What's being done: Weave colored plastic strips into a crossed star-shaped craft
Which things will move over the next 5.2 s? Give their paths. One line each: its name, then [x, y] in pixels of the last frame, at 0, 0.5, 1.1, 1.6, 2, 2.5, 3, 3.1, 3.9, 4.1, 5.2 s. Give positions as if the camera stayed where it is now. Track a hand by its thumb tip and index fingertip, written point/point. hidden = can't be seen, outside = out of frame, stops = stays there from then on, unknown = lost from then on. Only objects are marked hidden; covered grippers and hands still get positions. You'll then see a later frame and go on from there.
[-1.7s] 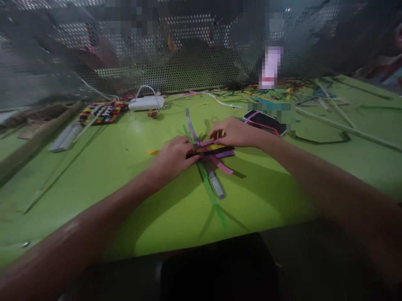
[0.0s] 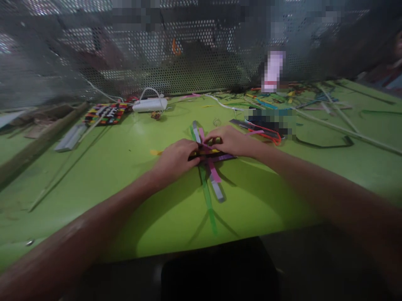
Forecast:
right hand: [212, 147]/[204, 147] [211, 146]/[211, 148] [213, 146]/[207, 147] [211, 147]/[207, 149] [216, 129]/[211, 131] [216, 135]/[212, 139] [215, 159]/[205, 150] [218, 162]/[205, 151] [216, 157]/[208, 156] [212, 159]/[207, 154] unknown

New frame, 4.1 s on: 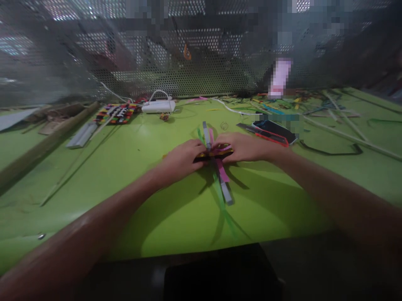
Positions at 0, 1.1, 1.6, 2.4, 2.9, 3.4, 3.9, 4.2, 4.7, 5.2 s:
blue plastic strip: [275, 110] [275, 110] [275, 110] [275, 110] [275, 110] [235, 116] [167, 128] [191, 132] [192, 130] [196, 140]
left hand: [204, 159]/[207, 157] [203, 160]/[211, 161] [200, 160]/[208, 155] [202, 161]/[211, 158] [202, 156]/[211, 157] [197, 141]/[201, 145] [193, 115]/[197, 120] [198, 123]/[188, 143] [197, 131]/[191, 137] [196, 143]/[194, 142]

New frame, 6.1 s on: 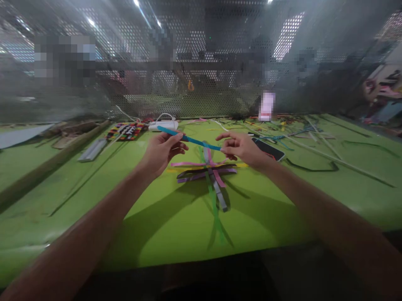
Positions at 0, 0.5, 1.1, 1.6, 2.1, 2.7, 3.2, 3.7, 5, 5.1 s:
blue plastic strip: [189, 140] [188, 143] [188, 141] [188, 145] [187, 153] [192, 159] [195, 162] [197, 164] [238, 117] [238, 117]
left hand: [187, 134]/[182, 137] [198, 142]/[195, 148] [201, 146]/[196, 149] [207, 156]/[204, 156] [194, 157]/[192, 157] [201, 165]/[199, 164] [199, 169]/[202, 171] [197, 170]/[201, 174] [208, 165]/[211, 164] [211, 170]/[219, 164]
right hand: [216, 151]/[215, 144] [212, 159]/[208, 152] [214, 160]/[209, 157] [209, 168]/[208, 162] [215, 156]/[213, 158] [214, 149]/[216, 152] [216, 149]/[217, 153] [216, 150]/[216, 153] [234, 123]/[239, 129] [238, 122]/[244, 125]

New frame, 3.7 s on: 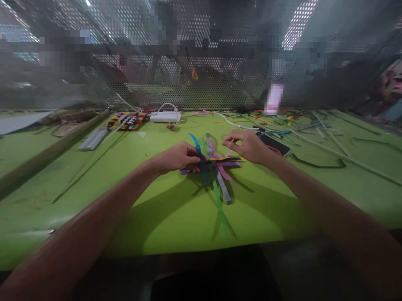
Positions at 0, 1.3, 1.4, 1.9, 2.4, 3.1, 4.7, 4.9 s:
blue plastic strip: [202, 157] [248, 107] [248, 108] [237, 130] [226, 156] [224, 159] [217, 149] [215, 148]
left hand: [201, 163]/[205, 167] [213, 158]/[216, 158] [215, 164]/[224, 158] [212, 169]/[219, 170] [209, 171]/[217, 173] [207, 168]/[214, 171] unknown
right hand: [222, 143]/[221, 147] [243, 115]/[248, 121] [247, 114]/[253, 118] [231, 126]/[234, 128] [218, 145]/[222, 150] [217, 150]/[219, 153] [224, 167]/[215, 158] [221, 166]/[213, 158]

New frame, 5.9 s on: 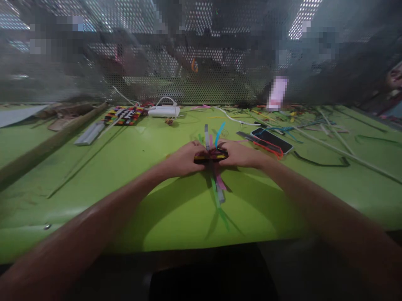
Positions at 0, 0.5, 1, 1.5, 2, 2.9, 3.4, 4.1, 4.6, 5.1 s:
blue plastic strip: [216, 145] [216, 147] [251, 126] [232, 142] [240, 132] [242, 173] [246, 174] [241, 185] [242, 178] [242, 172]
left hand: [206, 165]/[207, 162] [203, 163]/[209, 161] [210, 164]/[212, 155] [210, 165]/[211, 156] [212, 167]/[219, 165] stops
right hand: [216, 165]/[214, 159] [215, 165]/[211, 159] [234, 119]/[234, 135] [225, 132]/[228, 141] [234, 130]/[233, 130] [242, 175]/[236, 172] [245, 176]/[234, 170] [236, 185]/[230, 173] [257, 177]/[246, 175] [249, 178]/[236, 173]

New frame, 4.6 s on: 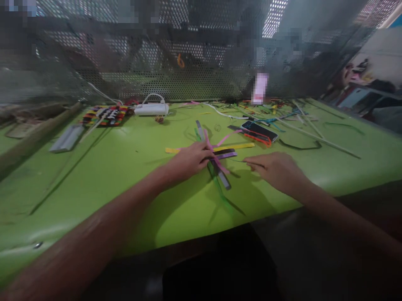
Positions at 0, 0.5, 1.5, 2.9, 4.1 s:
blue plastic strip: [238, 167] [238, 162] [245, 164] [236, 164] [230, 170]
right hand: [251, 165]/[241, 164] [245, 166]/[231, 164] [238, 163]/[232, 160] [234, 162]/[226, 162] [218, 155]/[213, 153]

